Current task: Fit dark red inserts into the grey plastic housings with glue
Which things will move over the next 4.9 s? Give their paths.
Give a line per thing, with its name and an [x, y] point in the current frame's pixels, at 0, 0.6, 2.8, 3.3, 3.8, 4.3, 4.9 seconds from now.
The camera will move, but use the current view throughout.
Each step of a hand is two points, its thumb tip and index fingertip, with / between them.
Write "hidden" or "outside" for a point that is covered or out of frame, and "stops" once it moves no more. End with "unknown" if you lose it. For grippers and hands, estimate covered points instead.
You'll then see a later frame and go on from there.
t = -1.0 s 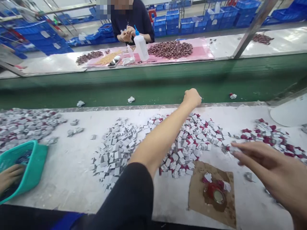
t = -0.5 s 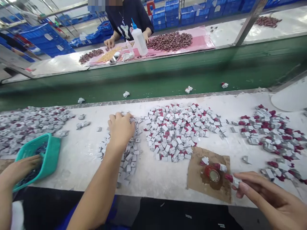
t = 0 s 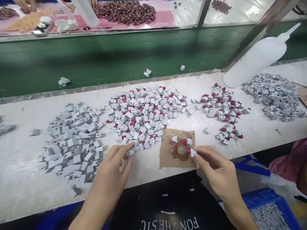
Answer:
dark red insert with grey end: [191, 152] [188, 152] [168, 68] [142, 77] stops
grey plastic housing: [130, 152] [144, 167] [170, 66] [143, 75] stops
dark red insert with grey end: [182, 68] [182, 68] [197, 103] [204, 148] [206, 153] [189, 153] [193, 152]
grey plastic housing: hidden hidden hidden hidden [92, 144] [128, 160] [138, 162]
left hand: [129, 155]/[134, 147] [143, 167]/[148, 163] [177, 61]/[172, 59] [102, 138]/[105, 133] [97, 138]/[99, 138] [127, 164]/[129, 158] [141, 163]/[138, 159]
right hand: [195, 154]/[191, 150] [191, 153]/[188, 150] [195, 104]/[192, 103] [207, 151]/[203, 145] [209, 157]/[208, 151] [192, 154]/[189, 150] [195, 152]/[192, 146]

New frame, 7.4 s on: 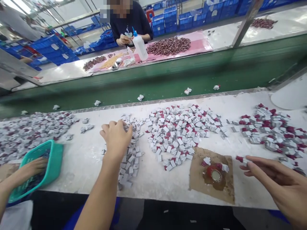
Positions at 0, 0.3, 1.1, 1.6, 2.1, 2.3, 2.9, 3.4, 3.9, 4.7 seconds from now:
dark red insert with grey end: [243, 160] [241, 175] [231, 181] [247, 178] [233, 166] [213, 147] [177, 84] [196, 87] [187, 101] [187, 101]
grey plastic housing: hidden [148, 137] [177, 182] [229, 169] [221, 160] [204, 144] [175, 83] [197, 86] [188, 99] [188, 99]
dark red insert with grey end: [216, 88] [216, 88] [216, 88] [216, 88] [216, 88] [216, 88] [227, 123] [232, 143] [234, 170] [226, 179]
left hand: [129, 125]/[127, 126] [145, 134]/[138, 136] [169, 180]/[170, 177] [232, 171]/[232, 165] [219, 163]/[222, 160] [203, 149]/[206, 147] [177, 85]/[175, 88] [203, 85]/[197, 83] [131, 128]/[131, 129] [163, 172]/[159, 170]
right hand: [245, 162]/[245, 159] [242, 180]/[240, 171] [233, 183]/[227, 176] [241, 175]/[237, 166] [224, 165]/[219, 157] [205, 149]/[200, 143] [174, 85]/[176, 82] [233, 149]/[234, 142] [238, 173]/[238, 168] [230, 182]/[224, 177]

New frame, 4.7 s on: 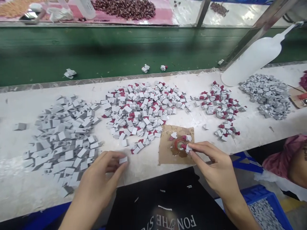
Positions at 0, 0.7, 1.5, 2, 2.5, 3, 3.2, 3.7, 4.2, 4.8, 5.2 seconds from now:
dark red insert with grey end: [186, 148] [187, 131] [130, 72] [167, 64] [149, 61] stops
grey plastic housing: [123, 160] [176, 128] [124, 69] [168, 61] [149, 58] stops
dark red insert with grey end: [164, 68] [164, 68] [164, 68] [189, 89] [191, 115] [195, 145] [191, 146] [190, 149] [196, 138] [178, 116] [150, 69]
grey plastic housing: hidden hidden hidden hidden hidden [78, 107] [108, 134] [124, 162] [182, 138] [170, 116] [147, 67]
left hand: [127, 160]/[124, 160] [181, 134]/[180, 129] [136, 87]/[131, 83] [174, 57]/[168, 60] [99, 103]/[104, 101] [97, 106]/[95, 111] [110, 138]/[105, 137] [128, 163]/[125, 159] [185, 140]/[184, 137] [171, 125]/[171, 121] [149, 81]/[149, 77]
right hand: [190, 150]/[186, 147] [187, 134]/[185, 128] [140, 69]/[135, 64] [187, 98]/[186, 98] unknown

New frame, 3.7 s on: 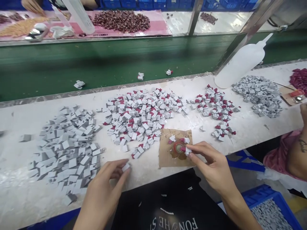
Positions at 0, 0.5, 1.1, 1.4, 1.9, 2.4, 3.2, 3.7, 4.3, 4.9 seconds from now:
dark red insert with grey end: [186, 150] [186, 140] [169, 123] [146, 85] [163, 74] [60, 90] stops
grey plastic housing: [126, 167] [175, 141] [163, 123] [143, 86] [164, 73] [62, 88] stops
dark red insert with grey end: [169, 72] [169, 72] [169, 72] [169, 72] [187, 108] [198, 140] [184, 149] [189, 146] [188, 140] [177, 127]
grey plastic housing: hidden hidden hidden hidden hidden hidden [139, 171] [161, 153] [181, 139] [172, 128]
left hand: [130, 168]/[127, 164] [181, 143]/[180, 139] [167, 129]/[168, 126] [146, 89]/[146, 86] [170, 65]/[164, 65] [96, 115]/[99, 110] [140, 170]/[140, 168] [165, 155]/[164, 150] [186, 144]/[188, 140] [180, 136]/[177, 131]
right hand: [189, 152]/[185, 147] [187, 142]/[185, 135] [171, 129]/[165, 123] [147, 74]/[141, 70] [191, 115]/[191, 114] [202, 146]/[201, 139] [190, 154]/[184, 148] [190, 150]/[188, 143] [187, 145]/[185, 139] [178, 135]/[176, 131]

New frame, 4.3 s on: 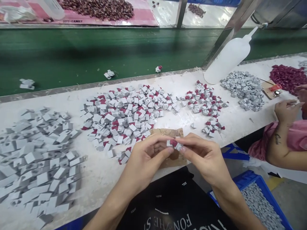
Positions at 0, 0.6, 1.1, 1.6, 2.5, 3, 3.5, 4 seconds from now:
dark red insert with grey end: [177, 145] [163, 133] [125, 79] [121, 79] [109, 78] stops
grey plastic housing: [170, 143] [158, 132] [122, 80] [120, 79] [111, 76] stops
dark red insert with grey end: [159, 69] [159, 69] [159, 69] [157, 90] hidden [181, 156] [182, 161] [176, 159]
grey plastic housing: hidden hidden hidden hidden hidden hidden [72, 177] [145, 172]
left hand: [177, 147]/[179, 142] [169, 140]/[165, 133] [125, 77]/[123, 76] unknown
right hand: [177, 147]/[175, 141] [166, 139]/[164, 134] [144, 74]/[134, 67] [166, 96]/[168, 95] [158, 157]/[156, 150] [186, 152]/[186, 149] [188, 157]/[186, 154] [181, 155]/[176, 153]

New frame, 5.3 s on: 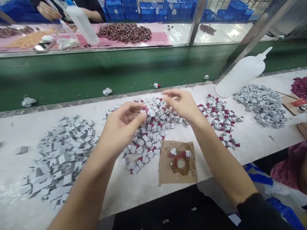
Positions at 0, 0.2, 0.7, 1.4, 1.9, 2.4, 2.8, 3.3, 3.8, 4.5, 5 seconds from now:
dark red insert with grey end: [148, 112] [143, 81] [163, 82] [146, 91] stops
grey plastic housing: [143, 112] [140, 81] [164, 80] [148, 89] stops
dark red insert with grey end: [157, 85] [152, 86] [189, 129] [200, 155] [196, 163] [191, 168] [197, 165] [192, 162] [155, 122] [169, 82] [152, 84]
grey plastic housing: hidden hidden hidden hidden [130, 155] [162, 168] [180, 166] [185, 159] [150, 123] [170, 80] [152, 82]
dark red insert with grey end: [206, 77] [206, 77] [206, 77] [206, 77] [206, 77] [206, 77] [206, 77] [206, 77] [206, 77] [194, 128] hidden
left hand: [149, 112]/[148, 109] [144, 84]/[142, 84] [172, 81]/[168, 77] [82, 124]/[74, 127] [136, 147]/[133, 140] [163, 163]/[162, 158] [182, 162]/[179, 156] [188, 159]/[188, 154] [156, 124]/[153, 119] [173, 78]/[167, 77] [88, 134]/[92, 132]
right hand: [160, 99]/[157, 95] [153, 85]/[149, 81] [188, 131]/[190, 128] [202, 159]/[200, 152] [198, 166]/[196, 160] [192, 168]/[188, 163] [196, 164]/[195, 156] [191, 160]/[188, 153] [164, 102]/[157, 95] [191, 124]/[191, 123] unknown

